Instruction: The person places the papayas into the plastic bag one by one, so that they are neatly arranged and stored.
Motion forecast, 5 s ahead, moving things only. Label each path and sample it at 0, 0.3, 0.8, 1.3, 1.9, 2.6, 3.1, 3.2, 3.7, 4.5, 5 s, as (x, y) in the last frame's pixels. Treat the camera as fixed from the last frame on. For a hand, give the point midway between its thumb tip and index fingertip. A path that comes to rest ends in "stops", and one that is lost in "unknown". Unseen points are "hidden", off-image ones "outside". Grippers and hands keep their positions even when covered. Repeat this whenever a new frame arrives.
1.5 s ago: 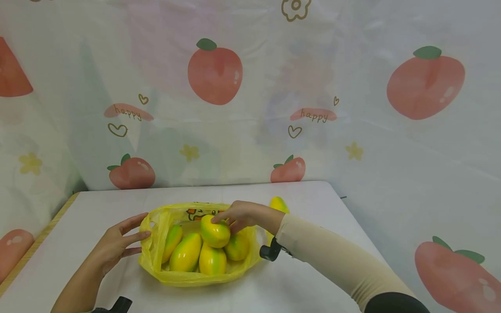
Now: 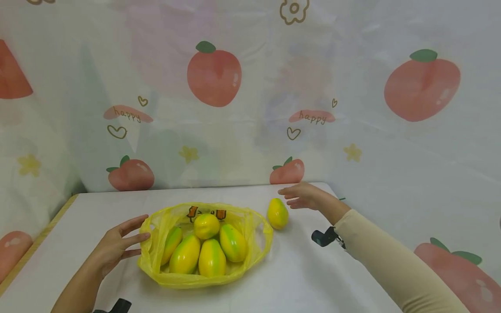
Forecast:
yellow-green papaya: (277, 214) (277, 214) (277, 214) (276, 213) (276, 213) (278, 213) (272, 209) (271, 209) (261, 211) (244, 219) (235, 224)
right hand: (289, 193) (295, 198) (292, 206) (291, 210) (291, 210) (291, 209) (284, 205) (283, 205) (274, 205) (257, 213) (246, 218)

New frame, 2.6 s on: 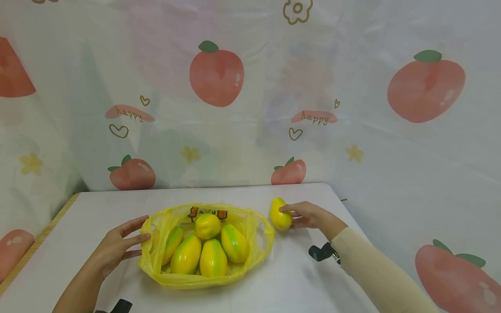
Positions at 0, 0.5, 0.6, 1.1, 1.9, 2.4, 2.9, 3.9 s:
yellow-green papaya: (280, 214) (275, 210) (274, 210) (265, 212) (248, 219) (238, 224) (231, 225) (216, 226)
right hand: (292, 210) (286, 206) (284, 205) (276, 206) (259, 213) (247, 219) (240, 219) (232, 219)

